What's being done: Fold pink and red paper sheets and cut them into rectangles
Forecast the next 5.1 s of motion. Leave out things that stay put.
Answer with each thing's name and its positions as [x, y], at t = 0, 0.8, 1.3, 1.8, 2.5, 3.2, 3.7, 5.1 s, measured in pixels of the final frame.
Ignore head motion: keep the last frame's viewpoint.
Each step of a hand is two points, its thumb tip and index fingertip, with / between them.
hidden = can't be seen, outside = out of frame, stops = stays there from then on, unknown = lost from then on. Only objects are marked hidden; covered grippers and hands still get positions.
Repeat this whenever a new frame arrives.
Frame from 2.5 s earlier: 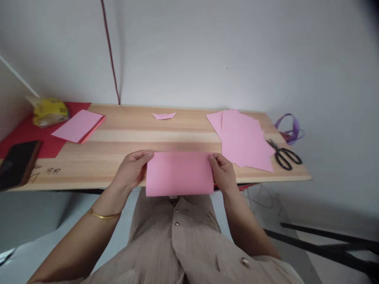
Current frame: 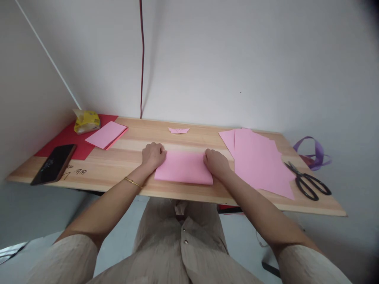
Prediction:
left hand: [164, 151]/[163, 153] [180, 166]/[174, 158] [181, 177]/[173, 154] [181, 179]/[173, 155] [178, 181]/[173, 154] [176, 183]/[168, 153] [165, 183]/[157, 154] [165, 202]/[167, 181]
right hand: [206, 155]/[206, 158] [184, 165]/[197, 161] [189, 174]/[197, 156] [187, 168]/[197, 156] [186, 181]/[189, 163] unknown

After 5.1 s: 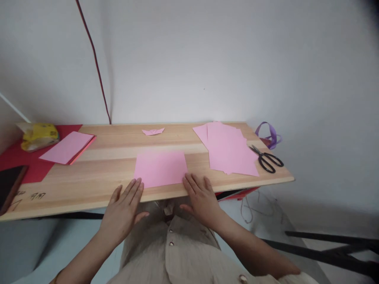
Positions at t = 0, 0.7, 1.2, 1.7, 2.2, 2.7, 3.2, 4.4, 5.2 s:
pink paper sheet: [161, 169] [161, 169] [161, 169] [154, 175] [151, 174] [151, 173] [153, 173] [154, 170] [154, 170]
black-handled scissors: [266, 159] [266, 159] [261, 157] [239, 164] [207, 174] [204, 174] [202, 173] stops
left hand: [147, 206]/[147, 185] [145, 205]/[139, 188] [140, 204]/[136, 191] [159, 163]/[157, 156] [175, 157]/[175, 154] [172, 155]/[173, 155] [172, 153]/[169, 152] [166, 149]/[164, 149] [165, 149]/[162, 149]
right hand: [182, 204]/[184, 179] [221, 174]/[221, 166] [255, 158]/[259, 159] unknown

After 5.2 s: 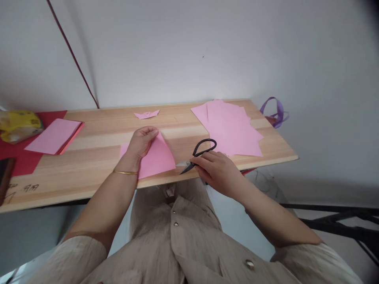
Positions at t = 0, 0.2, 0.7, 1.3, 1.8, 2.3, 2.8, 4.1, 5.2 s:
black-handled scissors: [200, 155] [201, 154] [199, 154] [195, 163] [195, 165] [193, 164] [192, 166] [200, 166] [181, 171]
left hand: [159, 133]/[156, 133] [158, 133]/[156, 133] [159, 133]/[156, 133] [168, 138]/[168, 137] [165, 165]/[172, 152] [166, 167]/[172, 153] [167, 167]/[173, 153] [165, 162]/[171, 150] [166, 165]/[171, 150]
right hand: [198, 166]/[191, 162] [198, 165]/[192, 160] [197, 164]/[191, 160] [189, 173]/[188, 168] [191, 176]/[188, 171] [192, 174]/[188, 173] [189, 176]/[183, 173] [196, 174]/[191, 172] [175, 180]/[174, 182]

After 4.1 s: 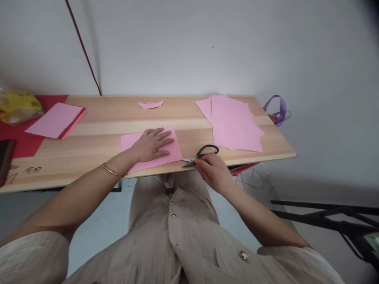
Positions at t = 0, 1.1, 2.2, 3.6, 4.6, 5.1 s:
black-handled scissors: [203, 157] [182, 161] [168, 163] [153, 165] [144, 167] [136, 175]
left hand: [168, 153]/[174, 141] [169, 155]/[174, 141] [169, 151]/[174, 141] [165, 147]/[170, 134] [138, 159]/[144, 151] [138, 159]/[145, 151]
right hand: [199, 165]/[194, 163] [178, 170]/[177, 172] [163, 174]/[164, 175] [151, 177]/[152, 179] [142, 177]/[143, 181] [136, 187]/[136, 190]

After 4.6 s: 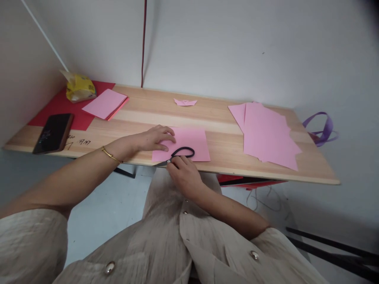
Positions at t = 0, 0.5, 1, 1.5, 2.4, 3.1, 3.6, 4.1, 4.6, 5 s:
pink paper sheet: [181, 144] [182, 144] [173, 141] [177, 148] [185, 166] [192, 181] [196, 181] [195, 177] stops
black-handled scissors: [178, 158] [170, 163] [246, 136] [251, 138] stops
left hand: [170, 149]/[175, 144] [169, 149]/[175, 144] [172, 159]/[169, 147] [159, 174]/[166, 149] [155, 167]/[164, 174] [183, 185]/[184, 181] [174, 167]/[186, 171] [187, 173]/[186, 170] [188, 174]/[187, 169] [190, 171]/[190, 167]
right hand: [171, 167]/[171, 171] [165, 175]/[164, 178] [236, 141]/[235, 144] [206, 170]/[203, 151] [213, 173]/[206, 173] [215, 179]/[211, 175] [216, 176]/[214, 176] [218, 171]/[216, 175] [218, 169]/[221, 176] [218, 168]/[221, 169]

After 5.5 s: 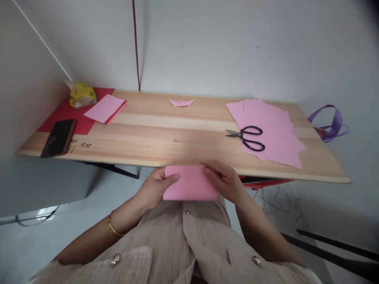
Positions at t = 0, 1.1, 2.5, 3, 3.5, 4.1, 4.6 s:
pink paper sheet: [189, 183] [190, 198] [189, 147] stops
left hand: [181, 176]/[183, 171] [178, 183]/[178, 180] [183, 138]/[182, 139] [183, 154]/[191, 146] [176, 158]/[189, 159] [171, 162]/[176, 157] [172, 166]/[176, 156]
right hand: [207, 172]/[200, 165] [205, 183]/[197, 181] [195, 142]/[189, 138] [195, 158]/[189, 137] [197, 160]/[189, 136] [200, 159]/[190, 146] [203, 167]/[196, 160]

